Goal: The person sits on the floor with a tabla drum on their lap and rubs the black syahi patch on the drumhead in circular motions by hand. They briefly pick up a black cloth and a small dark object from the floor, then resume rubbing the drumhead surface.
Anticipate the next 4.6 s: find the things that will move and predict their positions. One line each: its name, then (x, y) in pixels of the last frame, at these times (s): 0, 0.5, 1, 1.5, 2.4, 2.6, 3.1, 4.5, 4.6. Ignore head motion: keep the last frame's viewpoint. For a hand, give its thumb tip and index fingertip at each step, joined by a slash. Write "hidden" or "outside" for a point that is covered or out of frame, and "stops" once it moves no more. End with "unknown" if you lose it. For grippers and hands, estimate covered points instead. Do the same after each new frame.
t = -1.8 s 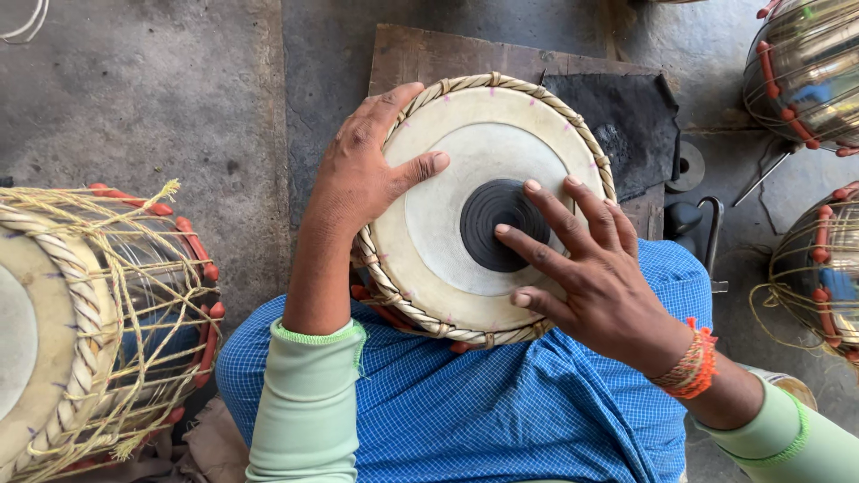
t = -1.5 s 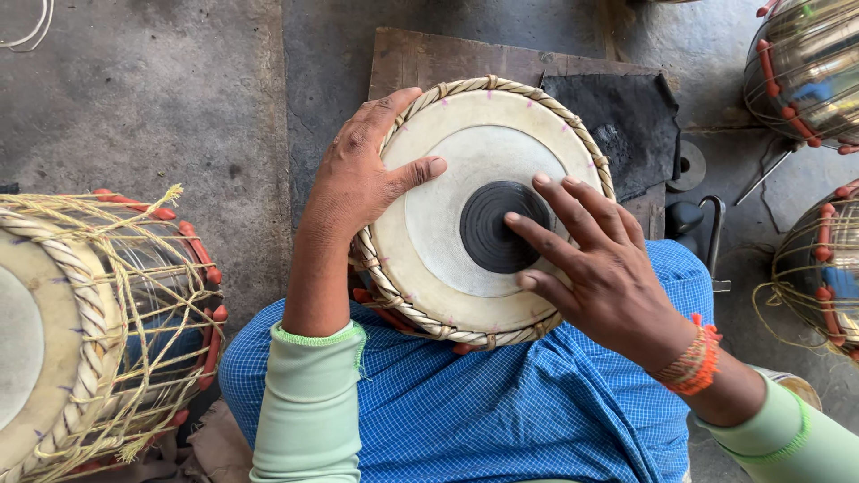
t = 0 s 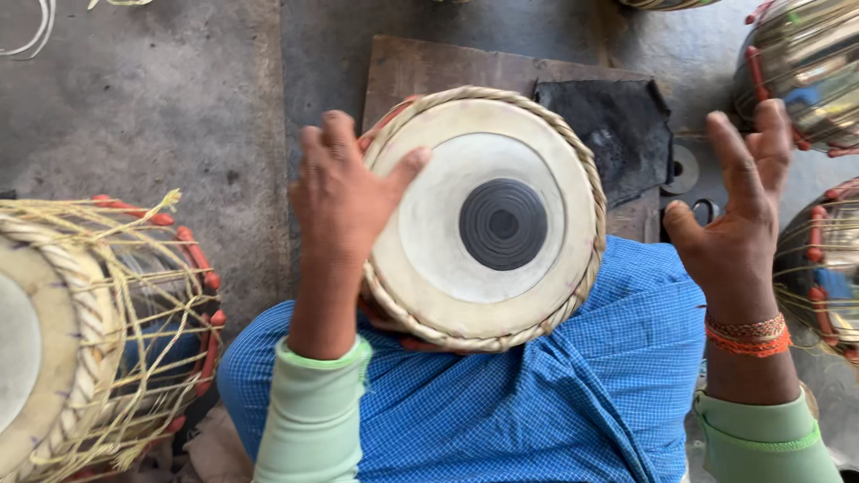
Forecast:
left hand: (423, 159)/(352, 126) (439, 163)/(412, 100) (439, 160)/(409, 100) (435, 159)/(402, 111) (450, 166)/(426, 98) (448, 166)/(422, 99) (447, 169)/(419, 101) (443, 161)/(419, 97) (444, 160)/(419, 96)
right hand: (653, 211)/(677, 152) (524, 271)/(518, 216) (515, 279)/(512, 222) (530, 267)/(541, 211) (504, 258)/(490, 203) (500, 267)/(486, 207) (491, 275)/(481, 213) (492, 261)/(476, 201) (491, 266)/(474, 206)

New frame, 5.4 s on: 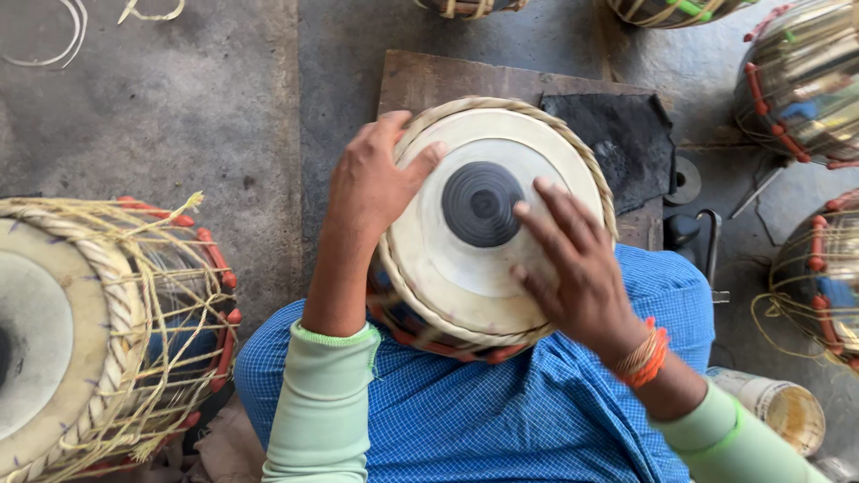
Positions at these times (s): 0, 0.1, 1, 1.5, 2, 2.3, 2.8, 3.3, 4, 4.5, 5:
left hand: (441, 151)/(402, 116) (439, 151)/(393, 110) (450, 152)/(421, 119) (451, 163)/(431, 106) (452, 166)/(430, 107) (453, 165)/(429, 105) (456, 160)/(428, 96) (455, 167)/(425, 103) (452, 166)/(424, 101) (457, 156)/(423, 96) (458, 170)/(430, 101)
right hand: (511, 269)/(516, 201) (513, 260)/(515, 194) (507, 282)/(502, 225) (504, 290)/(489, 231) (490, 290)/(486, 228) (498, 291)/(500, 229) (513, 286)/(504, 224) (497, 292)/(495, 224) (500, 290)/(504, 222) (538, 278)/(531, 215) (522, 296)/(509, 234)

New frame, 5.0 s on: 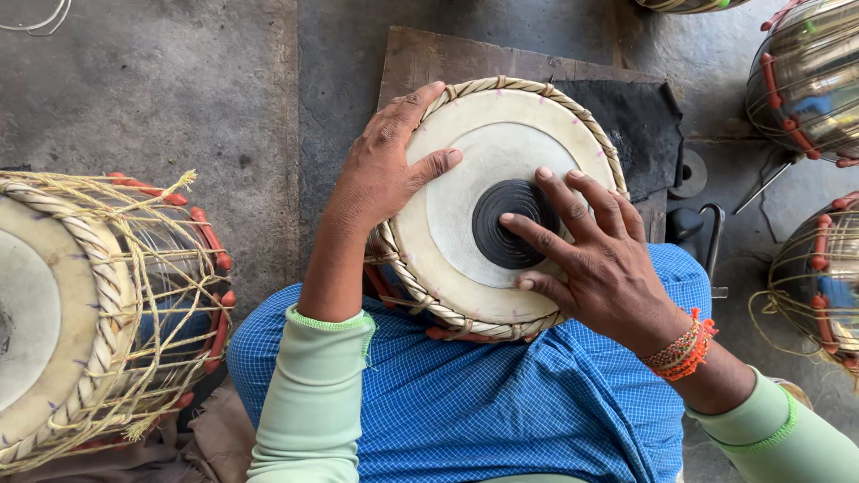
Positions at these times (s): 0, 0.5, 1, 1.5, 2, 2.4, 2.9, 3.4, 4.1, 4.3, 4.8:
left hand: (462, 156)/(434, 82) (462, 158)/(433, 83) (459, 154)/(433, 84) (435, 142)/(389, 84) (452, 161)/(426, 85) (450, 161)/(423, 87) (449, 158)/(421, 87) (456, 153)/(432, 87) (456, 156)/(432, 88) (451, 151)/(425, 94) (453, 154)/(435, 89)
right hand: (522, 287)/(512, 224) (519, 296)/(511, 227) (511, 289)/(516, 224) (562, 240)/(571, 182) (529, 271)/(526, 215) (517, 278)/(517, 217) (522, 276)/(528, 218) (530, 267)/(526, 207) (522, 261)/(526, 201) (527, 256)/(542, 192) (521, 253)/(522, 192)

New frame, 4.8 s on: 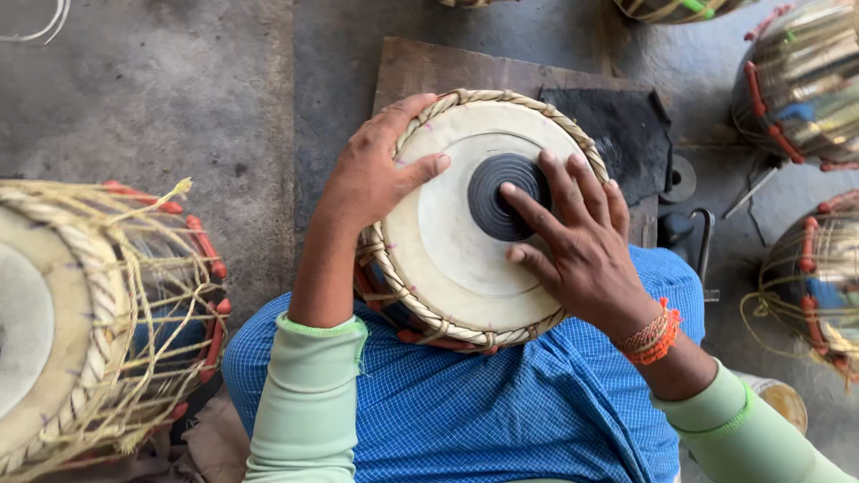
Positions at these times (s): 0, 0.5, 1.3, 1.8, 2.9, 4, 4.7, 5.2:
tabla drum with ringed black patch: (483, 223) (485, 222) (479, 223) (481, 226) (485, 221) (489, 217) (462, 219) (452, 214)
left hand: (448, 161)/(429, 98) (448, 161)/(426, 98) (437, 152)/(410, 92) (441, 165)/(417, 103) (445, 157)/(415, 94) (445, 161)/(422, 93) (409, 156)/(388, 100) (399, 140)/(376, 94)
right hand: (516, 259)/(516, 198) (509, 263)/(512, 201) (516, 239)/(522, 178) (487, 268)/(489, 202) (482, 272)/(476, 208) (480, 271)/(479, 204) (618, 267)/(639, 221) (727, 390)/(729, 385)

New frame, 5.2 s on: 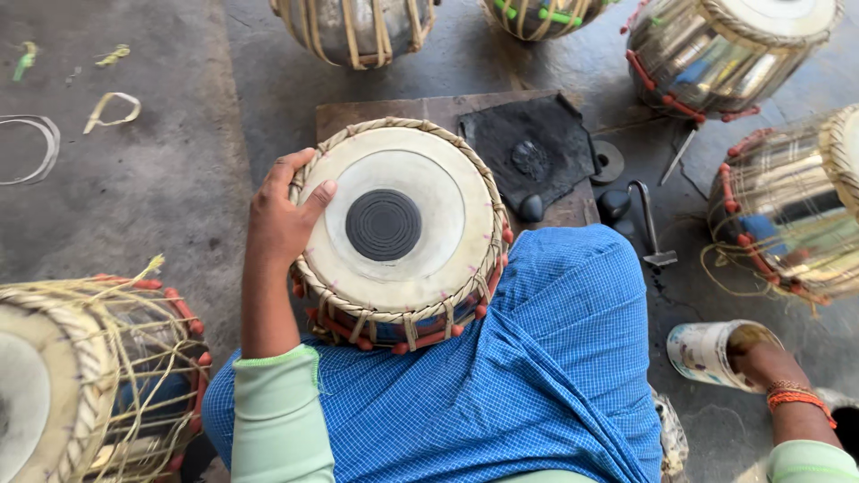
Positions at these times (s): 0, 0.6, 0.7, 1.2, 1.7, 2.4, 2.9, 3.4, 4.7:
tabla drum with ringed black patch: (400, 235) (398, 236) (399, 235) (398, 237) (397, 236) (390, 243) (378, 263) (370, 266) (409, 230)
black cloth: (528, 152) (528, 152) (528, 152) (528, 152) (528, 152) (528, 152) (520, 144) (504, 148) (519, 159)
left hand: (334, 183)/(309, 150) (332, 182)/(308, 153) (332, 182)/(309, 153) (331, 183)/(308, 153) (329, 183)/(306, 153) (319, 193)/(296, 165) (304, 211)/(284, 188) (296, 214)/(279, 193) (328, 176)/(316, 162)
right hand: (728, 348)/(731, 343) (713, 333)/(738, 336) (715, 337)/(733, 337) (721, 325)/(742, 337) (712, 347)/(738, 346) (735, 290)/(747, 292) (575, 163)/(579, 128) (553, 197)/(545, 188) (636, 372)/(648, 362)

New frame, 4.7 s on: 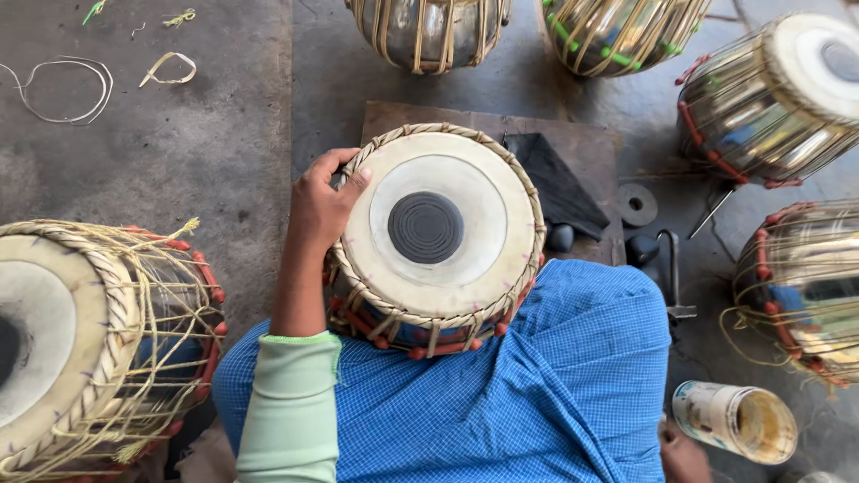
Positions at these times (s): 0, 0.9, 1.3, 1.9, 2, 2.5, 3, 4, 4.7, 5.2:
tabla drum with ringed black patch: (436, 239) (432, 229) (429, 227) (429, 237) (429, 237) (434, 241) (429, 246) (413, 245) (433, 234) (438, 237)
small dark polishing stone: (561, 237) (561, 237) (561, 237) (561, 237) (561, 237) (561, 237) (561, 237) (540, 241) (629, 366) (503, 192)
left hand: (368, 172)/(357, 156) (516, 279)/(513, 213) (404, 145)/(358, 118) (358, 205)/(315, 223) (358, 209)/(314, 226) (410, 206)/(364, 161) (477, 207)/(455, 131) (433, 220)/(399, 161) (393, 211)/(358, 162) (381, 217)/(350, 182)
right hand: (632, 421)/(645, 414) (619, 410)/(630, 388) (628, 436)/(640, 411) (619, 426)/(632, 398) (623, 429)/(636, 400) (637, 429)/(652, 395) (471, 345)/(541, 255) (525, 235)/(555, 210) (604, 345)/(622, 349) (496, 218)/(497, 201)

